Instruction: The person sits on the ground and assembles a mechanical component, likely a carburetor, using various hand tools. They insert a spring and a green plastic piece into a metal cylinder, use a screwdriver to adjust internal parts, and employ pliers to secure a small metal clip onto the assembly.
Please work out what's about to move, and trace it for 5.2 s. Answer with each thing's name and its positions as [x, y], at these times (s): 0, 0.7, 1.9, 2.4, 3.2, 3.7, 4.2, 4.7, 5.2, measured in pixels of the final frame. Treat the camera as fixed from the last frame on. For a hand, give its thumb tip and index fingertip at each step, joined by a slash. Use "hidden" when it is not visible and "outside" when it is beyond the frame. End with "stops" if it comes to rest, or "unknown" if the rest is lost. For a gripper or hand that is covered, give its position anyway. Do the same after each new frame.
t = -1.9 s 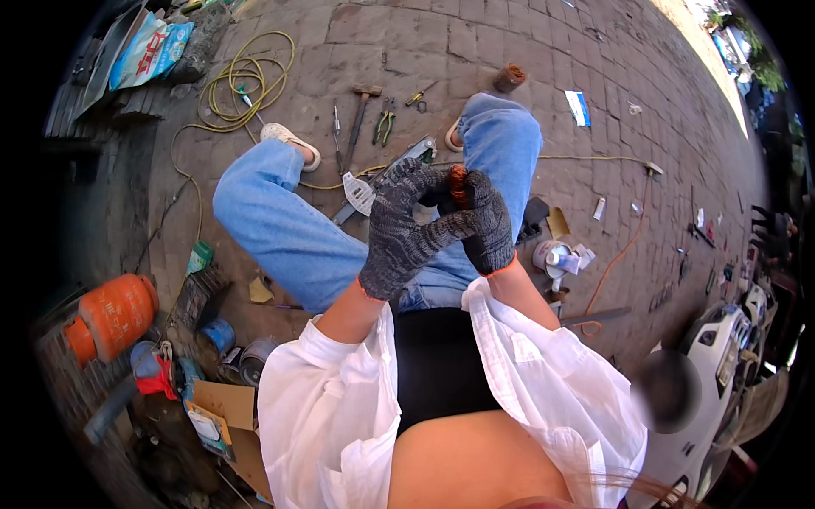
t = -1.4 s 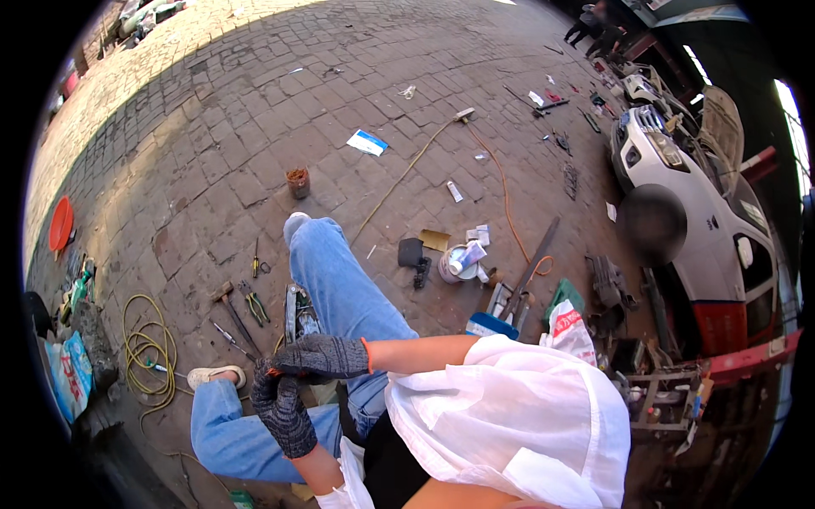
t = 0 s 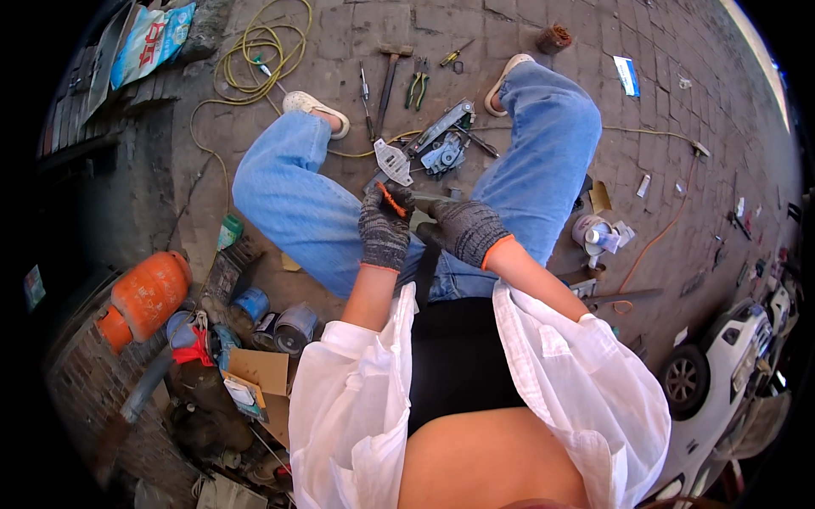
motor armature with green end and black brush holder: hidden hidden [442, 81] [452, 140] [516, 178] [483, 202] [464, 201] [454, 176] [457, 177]
small bundle of copper wire: [392, 201] [407, 140] [440, 97] [476, 177] [524, 357] [496, 468] [460, 410] [404, 255] [404, 256]
left hand: [378, 187]/[387, 187] [417, 159]/[401, 161] [448, 88]/[450, 85] [465, 161]/[470, 140] [494, 225]/[486, 165] [474, 235]/[466, 158] [451, 213]/[446, 156] [416, 164]/[426, 127] [426, 166]/[434, 136]
right hand: [426, 227]/[428, 202] [457, 143]/[458, 146] [408, 252]/[405, 230] [474, 193]/[495, 147] [537, 215]/[504, 192] [512, 247]/[511, 178] [457, 243]/[485, 188] [460, 228]/[495, 173] [458, 221]/[489, 167]

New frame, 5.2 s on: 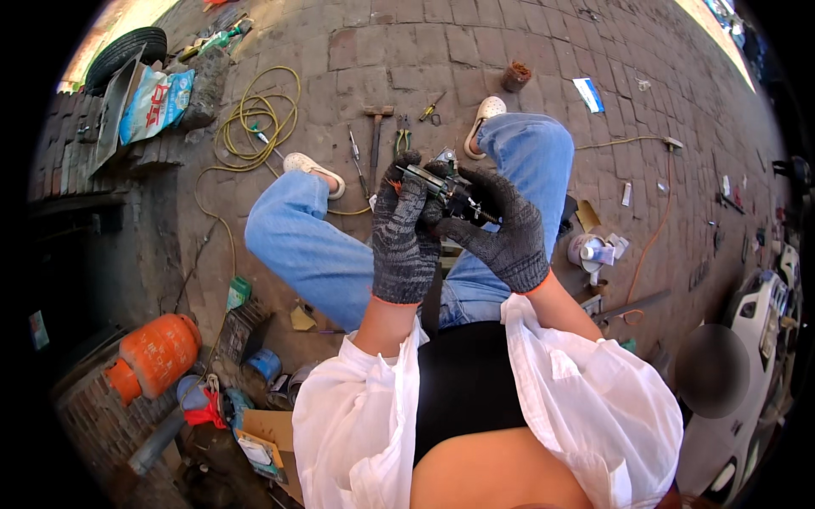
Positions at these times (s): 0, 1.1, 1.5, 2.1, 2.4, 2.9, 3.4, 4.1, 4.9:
motor armature with green end and black brush holder: [441, 190] [431, 197] [451, 200] [468, 174] [461, 212] [442, 233] [451, 234] [447, 238] [440, 221]
small bundle of copper wire: [396, 187] [405, 214] [407, 217] [419, 135] stops
left hand: [414, 183]/[417, 161] [412, 194]/[424, 184] [407, 208]/[400, 204] [399, 186]/[404, 178] [422, 209]/[438, 188] [390, 212]/[433, 195] [393, 210]/[430, 203] [385, 208]/[432, 194] [386, 204]/[419, 187]
right hand: [446, 225]/[465, 178] [434, 216]/[442, 199] [458, 203]/[452, 212] [466, 196]/[453, 177] [437, 228]/[435, 199] [445, 263]/[446, 224] [460, 262]/[463, 228] [456, 269]/[456, 234] [444, 259]/[452, 210]

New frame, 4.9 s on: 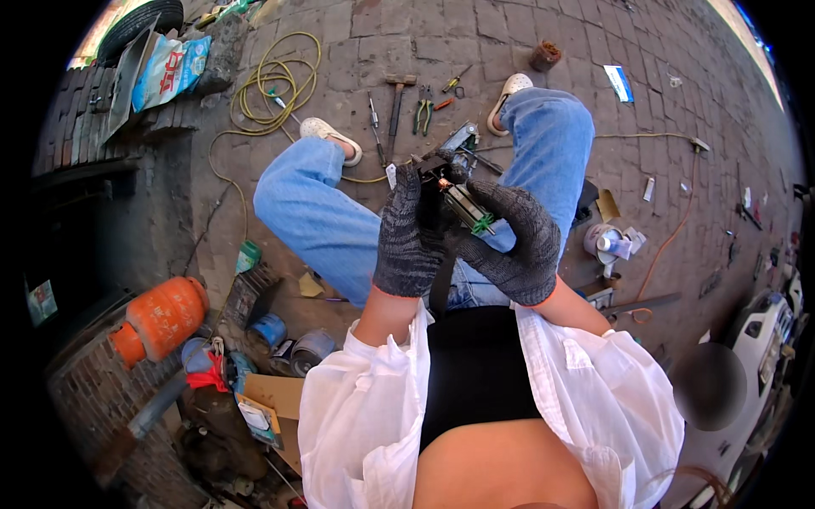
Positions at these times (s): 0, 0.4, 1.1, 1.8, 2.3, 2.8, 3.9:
motor armature with green end and black brush holder: [457, 197] [460, 190] [465, 193] [473, 196] [485, 211] [494, 203] [415, 188]
left hand: [400, 175]/[437, 159] [482, 222]/[433, 141] [475, 225]/[452, 160] [471, 222]/[457, 165] [463, 201]/[452, 145] [463, 209]/[461, 167] [382, 179]/[385, 159]
right hand: [458, 238]/[471, 187] [477, 211]/[480, 175] [476, 213]/[482, 176] [484, 217]/[501, 179] [478, 240]/[501, 203] [479, 235]/[507, 187] [420, 205]/[430, 173]

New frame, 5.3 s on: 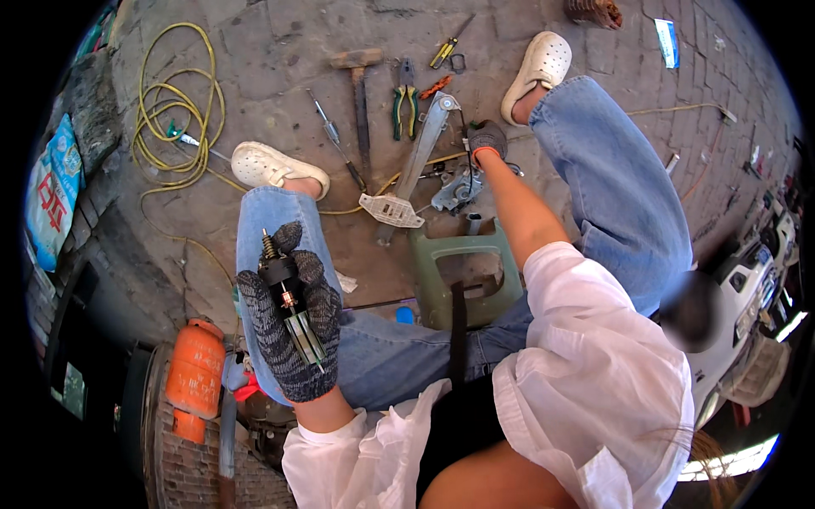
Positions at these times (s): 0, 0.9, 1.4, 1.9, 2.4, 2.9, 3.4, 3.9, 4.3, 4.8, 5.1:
motor armature with green end and black brush holder: [293, 309] [422, 429] [475, 456] [453, 454] [461, 452] [445, 425] [456, 455] [449, 448] [454, 474] [438, 470] [448, 482]
thin screwdriver with green handle: [458, 155] [492, 461] [504, 486] [489, 498] [489, 488] outside outside outside outside outside outside
left hand: [242, 280]/[285, 235] [369, 428]/[420, 431] [429, 477]/[458, 463] [417, 473]/[427, 459] [412, 474]/[439, 459] [461, 442]/[431, 407] [419, 476]/[445, 463] [424, 461]/[434, 452] [426, 491]/[454, 472] [400, 498]/[416, 471] [411, 506]/[436, 485]
right hand: [470, 124]/[486, 129] [516, 448]/[512, 436] [518, 470]/[518, 454] [490, 466]/[492, 453] [484, 447]/[485, 437] [516, 468]/[515, 476] [520, 496]/[503, 508] [503, 492]/[492, 492] [517, 496]/[505, 498] [507, 504]/outside [518, 504]/[506, 508]

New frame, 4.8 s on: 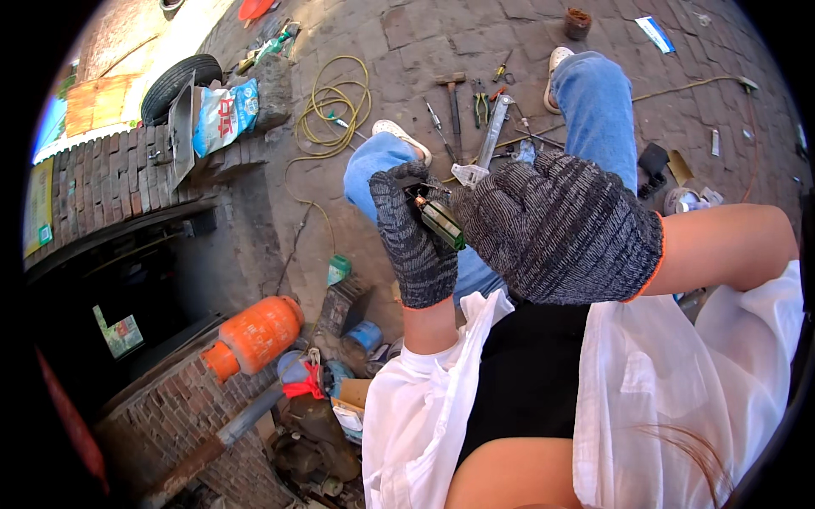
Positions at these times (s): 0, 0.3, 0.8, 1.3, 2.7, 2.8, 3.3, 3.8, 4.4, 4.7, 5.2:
motor armature with green end and black brush holder: [436, 216] [440, 228] [444, 232] [447, 235] [448, 228] [452, 223] [457, 243] [459, 260] [438, 237] [405, 169] [372, 122]
thin screwdriver with green handle: [448, 192] [454, 189] [468, 181] [479, 191] [477, 191] [477, 193] [488, 193] [511, 208] [522, 180] [509, 137] [509, 140]
left hand: [377, 182]/[409, 156] [382, 183]/[419, 172] [400, 182]/[432, 182] [413, 188]/[444, 187] [405, 177]/[440, 174] [404, 177]/[437, 173] [425, 189]/[460, 196] [449, 197]/[489, 213] [431, 185]/[476, 203] [391, 159]/[418, 161] [347, 124]/[361, 132]
right hand: [510, 239]/[481, 204] [516, 194]/[489, 176] [498, 174]/[484, 170] [505, 185]/[498, 175] [531, 199]/[504, 178] [522, 203]/[502, 183] [525, 186]/[504, 176] [552, 198]/[535, 185] [549, 180]/[535, 162] [498, 151]/[497, 134] [496, 165]/[505, 157]

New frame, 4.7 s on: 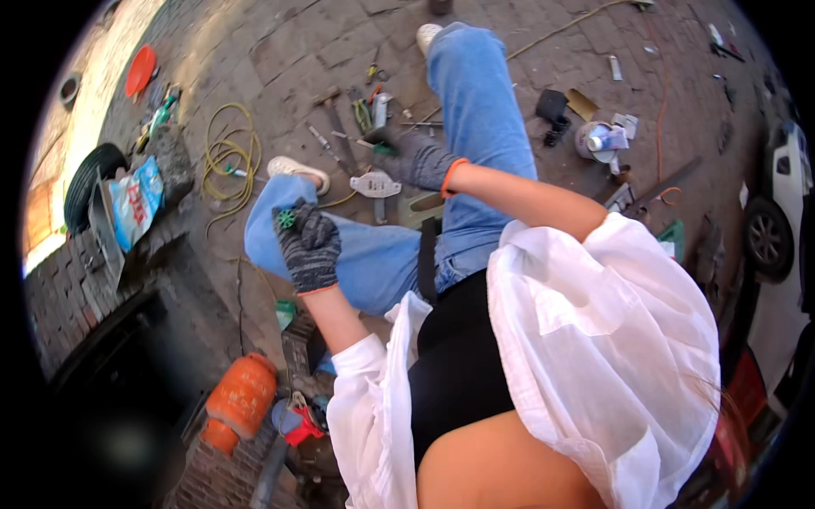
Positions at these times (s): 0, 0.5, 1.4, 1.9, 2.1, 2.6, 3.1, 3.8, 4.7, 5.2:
motor armature with green end and black brush holder: [288, 218] [255, 174] [244, 167] [264, 174] [284, 183] [316, 191] [326, 198] [334, 203] [309, 209] [327, 205]
thin screwdriver with green handle: [376, 148] [394, 139] [404, 155] stops
pliers with green and yellow handles: [360, 112] [360, 112] [353, 106] [287, 143] [299, 157] [338, 181] [362, 192] [365, 198] [366, 214] [356, 211]
left hand: [273, 211]/[296, 206] [234, 184]/[247, 188] [223, 166]/[238, 148] [222, 167]/[252, 145] [237, 169]/[271, 148] [279, 165]/[299, 152] [281, 171]/[314, 159] [307, 168]/[328, 163] [278, 186]/[314, 163] [280, 182]/[318, 161]
right hand: [369, 166]/[366, 147] [388, 168]/[395, 157] [357, 118]/[366, 122] [335, 177]/[328, 157] [350, 190]/[358, 178] [386, 233]/[365, 212] [396, 234]/[381, 229] [385, 234]/[381, 239] [393, 255]/[373, 242] [385, 242]/[388, 260]

